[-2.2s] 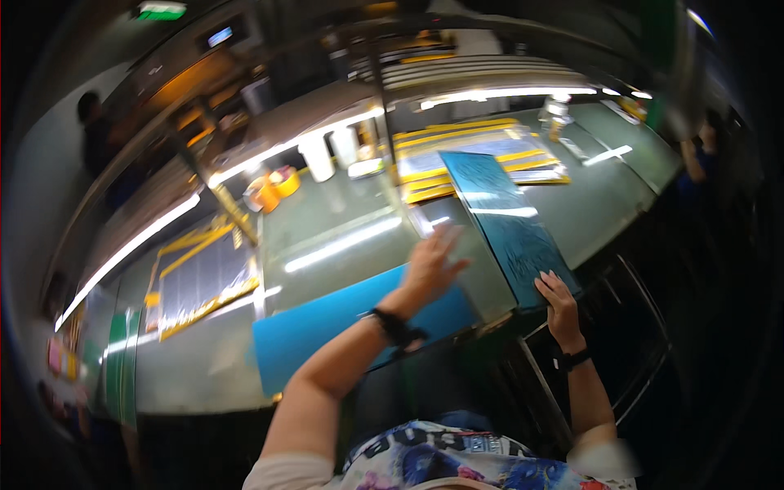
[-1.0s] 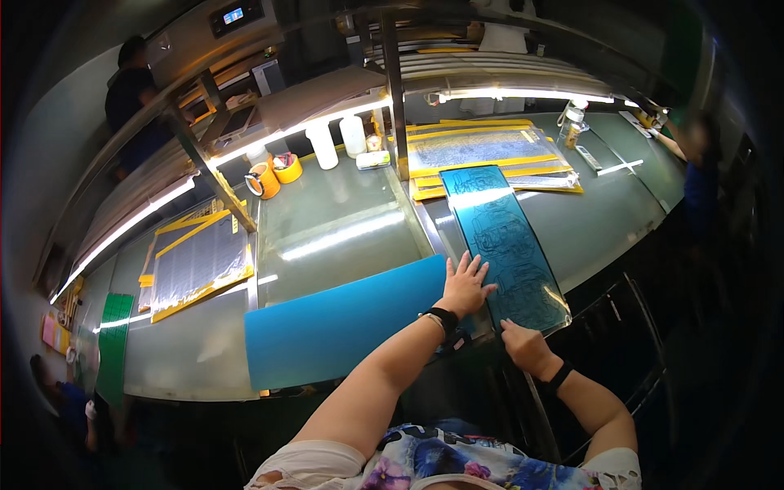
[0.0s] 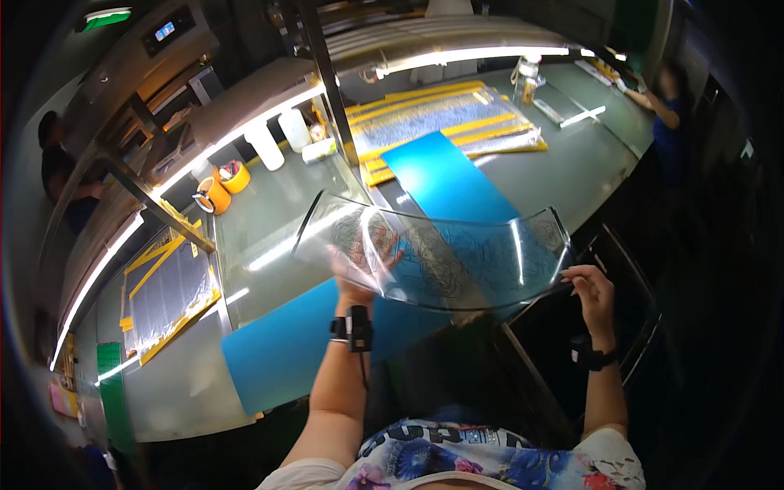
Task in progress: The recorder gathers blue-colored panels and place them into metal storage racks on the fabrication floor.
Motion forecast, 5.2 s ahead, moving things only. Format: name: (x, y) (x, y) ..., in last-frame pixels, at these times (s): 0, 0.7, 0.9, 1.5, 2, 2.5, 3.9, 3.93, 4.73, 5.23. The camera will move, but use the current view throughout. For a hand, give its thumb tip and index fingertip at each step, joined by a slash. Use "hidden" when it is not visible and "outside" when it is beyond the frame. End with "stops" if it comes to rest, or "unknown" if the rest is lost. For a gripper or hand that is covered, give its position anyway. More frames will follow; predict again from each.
blue rectangular panel: (321, 341) (321, 341) (321, 341) (321, 341) (321, 341) (321, 341) (321, 341) (321, 341) (316, 376) (301, 379)
clear film with three round line drawings: (435, 260) (322, 325) (321, 328) (324, 330) (323, 330) (324, 335) (327, 335) (327, 335) (324, 370) (312, 371)
left hand: (340, 246)/(366, 226) (231, 363)/(234, 364) (234, 366)/(235, 367) (235, 367)/(236, 369) (229, 354)/(229, 359) (232, 356)/(225, 339) (240, 355)/(219, 344) (240, 355)/(219, 345) (269, 450)/(279, 452) (244, 441)/(251, 443)
right hand: (576, 273)/(569, 270) (452, 308)/(459, 310) (451, 308)/(458, 309) (451, 309)/(459, 311) (452, 308)/(460, 309) (458, 306)/(465, 306) (451, 341)/(446, 305) (452, 344)/(447, 307) (461, 334)/(444, 320) (446, 322)/(429, 316)

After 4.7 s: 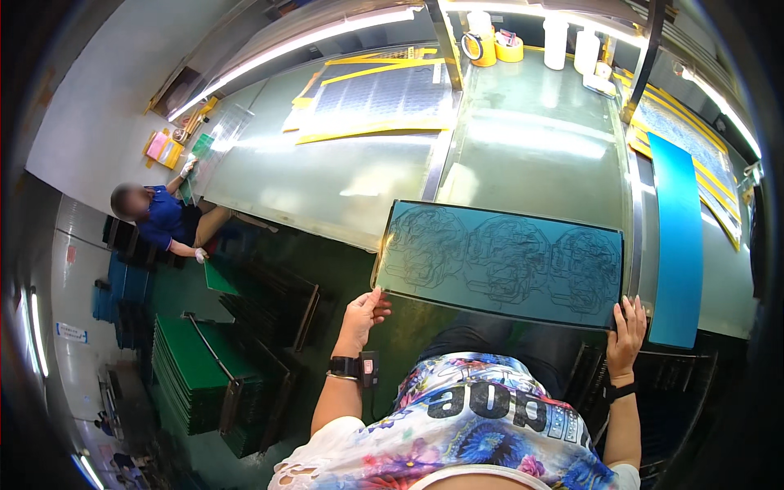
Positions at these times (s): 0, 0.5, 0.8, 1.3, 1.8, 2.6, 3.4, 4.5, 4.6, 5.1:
blue rectangular panel: (505, 262) (502, 254) (512, 236) (532, 236) (541, 234) (536, 238) stops
clear film with dense black patterns: hidden hidden hidden hidden hidden (680, 247) (630, 249) (533, 234) (534, 233) (529, 239)
left hand: (378, 290)/(384, 299) (365, 267)/(369, 273) (339, 149)/(345, 159) (453, 204)/(438, 168) (497, 203)/(487, 168) (644, 245)/(660, 282) (531, 150)/(568, 169) (401, 212)/(399, 211) (399, 215)/(397, 212) (425, 178)/(417, 182)
right hand: (618, 329)/(620, 306) (627, 309)/(623, 292) (665, 265)/(661, 269) (691, 297)/(703, 298) (699, 330)/(698, 329) (649, 322)/(651, 323) (685, 354)/(686, 351) (617, 315)/(620, 321) stops

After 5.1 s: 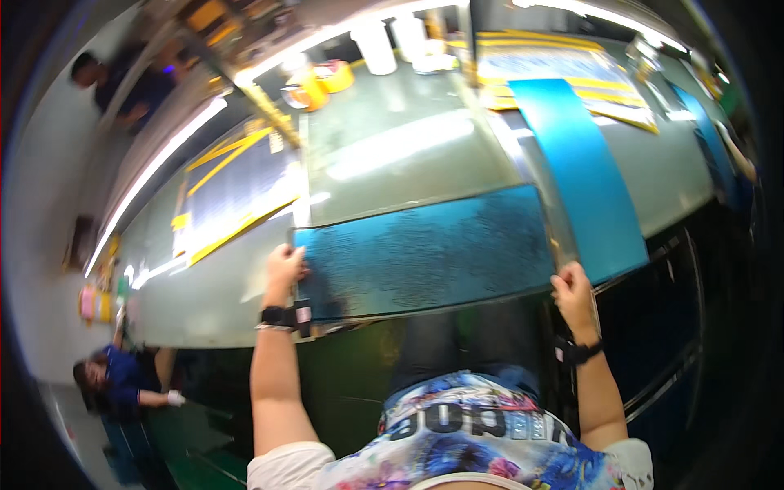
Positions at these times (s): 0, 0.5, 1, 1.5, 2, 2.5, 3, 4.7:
blue rectangular panel: (424, 257) (424, 257) (424, 257) (424, 257) (424, 257) (422, 270) (418, 274) (440, 268)
clear film with dense black patterns: (424, 257) (426, 256) (426, 255) (426, 261) (426, 261) (424, 267) (422, 270) (441, 265)
left hand: (302, 249)/(298, 256) (303, 253)/(300, 232) (305, 255)/(304, 235) (307, 256)/(299, 237) (316, 255)/(292, 239) (329, 340)/(296, 319) (301, 339)/(314, 341) (358, 277)/(323, 256)
right hand: (557, 277)/(564, 281) (561, 274)/(567, 278) (557, 270)/(562, 243) (525, 224)/(529, 184) (547, 319)/(558, 283) (560, 282)/(553, 286) (563, 277)/(561, 282) (565, 282)/(568, 277)

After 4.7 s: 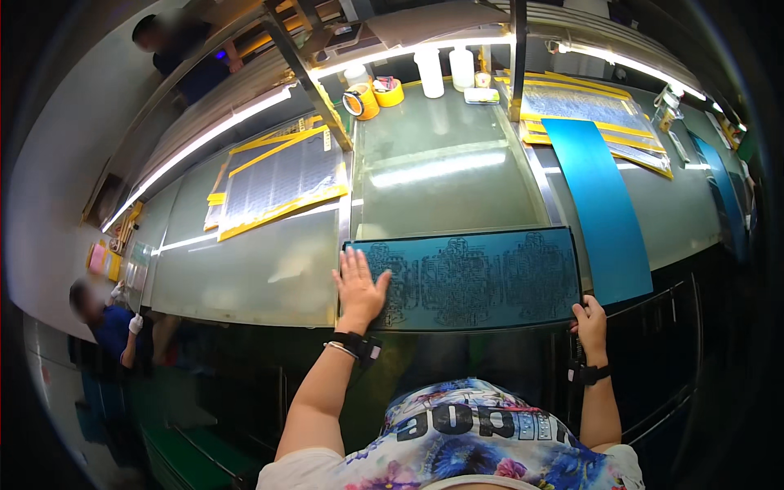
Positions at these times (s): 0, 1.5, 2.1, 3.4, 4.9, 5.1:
blue rectangular panel: (466, 281) (423, 277) (433, 281) (480, 192) hidden hidden
blue rectangular panel: (604, 206) (604, 206) (604, 206) (604, 206) (575, 233) (547, 231)
clear film with dense black patterns: (466, 281) (423, 278) (434, 282) (478, 192) hidden hidden
left hand: (391, 276)/(362, 252) (486, 273)/(473, 236) (315, 302)/(292, 294) (255, 257)/(272, 235) (404, 315)/(391, 271) (402, 313)/(390, 268)
right hand: (576, 306)/(579, 303) (548, 307)/(547, 319) (555, 310)/(553, 322) (610, 303)/(606, 283) (600, 319)/(596, 326) (567, 314)/(557, 316)

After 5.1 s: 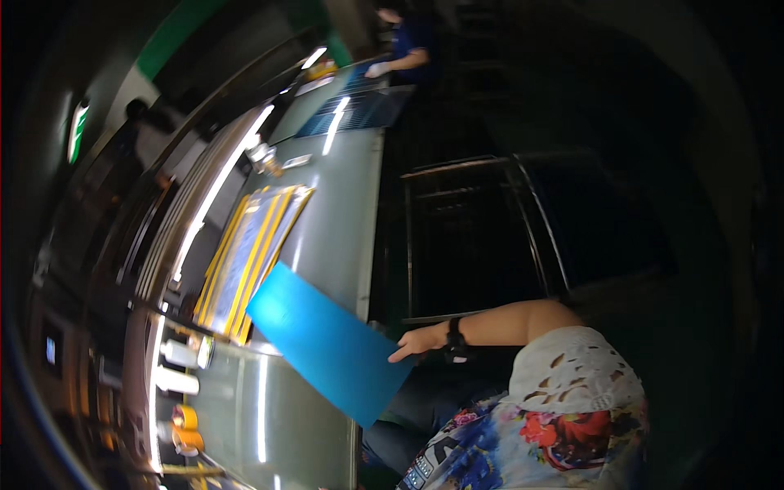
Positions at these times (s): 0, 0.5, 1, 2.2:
blue rectangular panel: (328, 343) (325, 349) (404, 171) (433, 220)
left hand: (363, 488)/(320, 488) (342, 489)/(313, 487) (367, 489)/(323, 486) outside/(326, 488)
right hand: (392, 357)/(398, 360) (374, 365)/(371, 369) (433, 244)/(437, 240) (439, 266)/(447, 264)

